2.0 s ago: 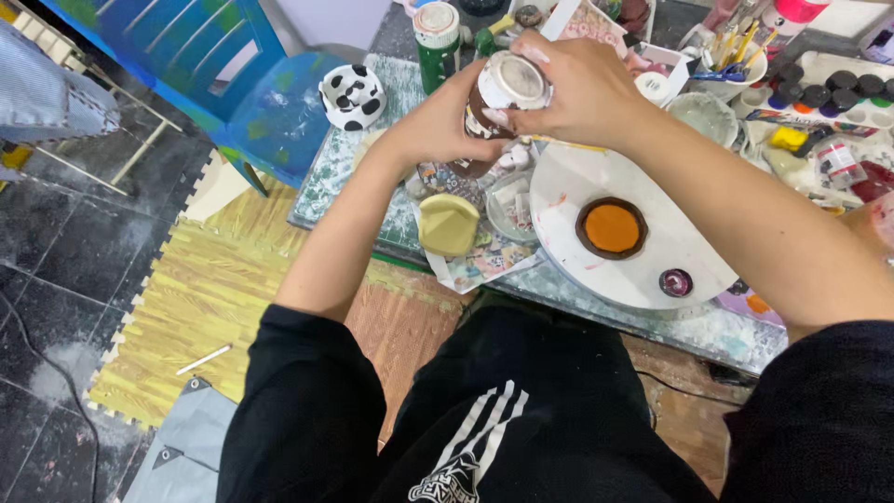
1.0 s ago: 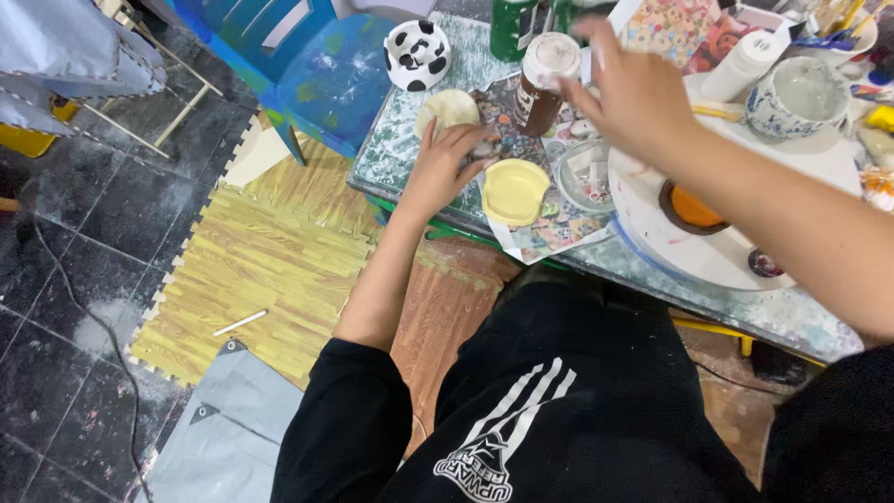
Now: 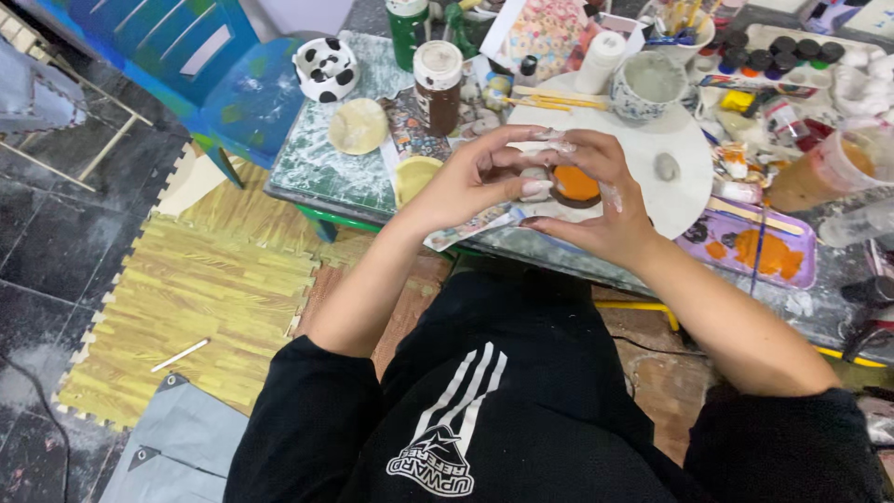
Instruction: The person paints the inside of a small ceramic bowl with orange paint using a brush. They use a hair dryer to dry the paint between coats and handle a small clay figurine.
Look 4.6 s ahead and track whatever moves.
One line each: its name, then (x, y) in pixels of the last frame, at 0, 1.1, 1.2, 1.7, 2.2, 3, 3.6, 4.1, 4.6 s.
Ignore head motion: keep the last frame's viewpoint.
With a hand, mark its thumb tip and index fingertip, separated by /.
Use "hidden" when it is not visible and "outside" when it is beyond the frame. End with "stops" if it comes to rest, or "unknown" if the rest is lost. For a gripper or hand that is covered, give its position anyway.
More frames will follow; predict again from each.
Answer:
small gray clay figurine: (535, 182) (589, 206) (595, 205) (593, 204) (598, 200) (599, 217) (595, 229) (601, 237) (595, 229)
left hand: (531, 188)/(545, 132) (576, 233)/(587, 173) (573, 229)/(585, 177) (575, 232)/(580, 194) (574, 214)/(583, 188) (578, 219)/(590, 188) (607, 247)/(610, 211) (603, 258)/(606, 222) (594, 251)/(599, 213)
right hand: (529, 226)/(565, 152) (575, 227)/(635, 183) (578, 224)/(644, 190) (578, 223)/(647, 192) (587, 214)/(647, 178) (584, 228)/(650, 206) (588, 229)/(624, 220) (597, 235)/(629, 230) (592, 232)/(627, 223)

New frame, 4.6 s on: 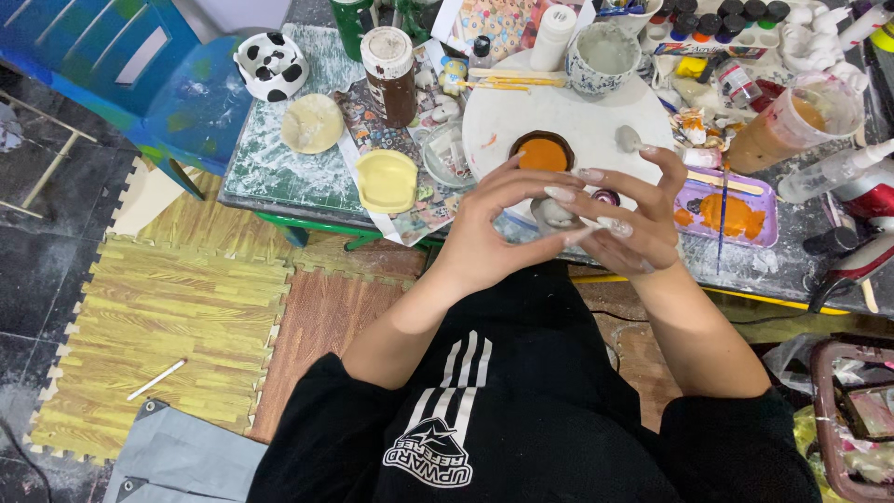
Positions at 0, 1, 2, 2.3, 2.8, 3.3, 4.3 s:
small gray clay figurine: (557, 212) (546, 173) (567, 150) (628, 149) (613, 189) (603, 200) (594, 203)
left hand: (558, 234)/(560, 195) (530, 189)/(545, 171) (510, 163)/(540, 160) (508, 162)/(539, 155) (604, 224)/(623, 153) (603, 219)/(619, 177) (595, 220)/(609, 180)
right hand: (556, 215)/(586, 203) (540, 190)/(601, 132) (568, 173)/(631, 106) (638, 161)/(674, 105) (619, 192)/(649, 132) (612, 203)/(635, 143) (606, 204)/(640, 142)

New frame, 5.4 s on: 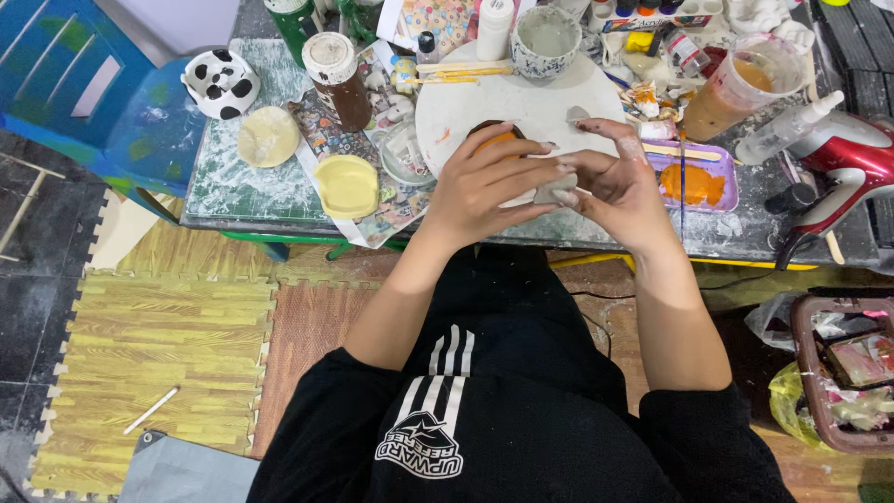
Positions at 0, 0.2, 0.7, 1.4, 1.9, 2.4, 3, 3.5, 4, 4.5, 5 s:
small gray clay figurine: (556, 187) (563, 170) (553, 179) (562, 146) (443, 95) (431, 102) (451, 122) stops
left hand: (556, 208)/(563, 169) (545, 207)/(543, 132) (540, 196)/(543, 164) (482, 160)/(485, 124) (420, 141)/(419, 111) (433, 139)/(420, 110) (452, 175)/(438, 135) (468, 183)/(446, 139) (483, 209)/(464, 167) (462, 172)/(455, 145) (462, 123)/(460, 104)
right hand: (566, 196)/(587, 124) (571, 191)/(611, 119) (558, 205)/(607, 145) (572, 169)/(583, 119) (466, 117)/(435, 55) (458, 122)/(422, 66) (563, 154)/(576, 81) (569, 204)/(616, 152) (607, 176)/(662, 135) (606, 160)/(651, 122) (622, 144)/(653, 106)

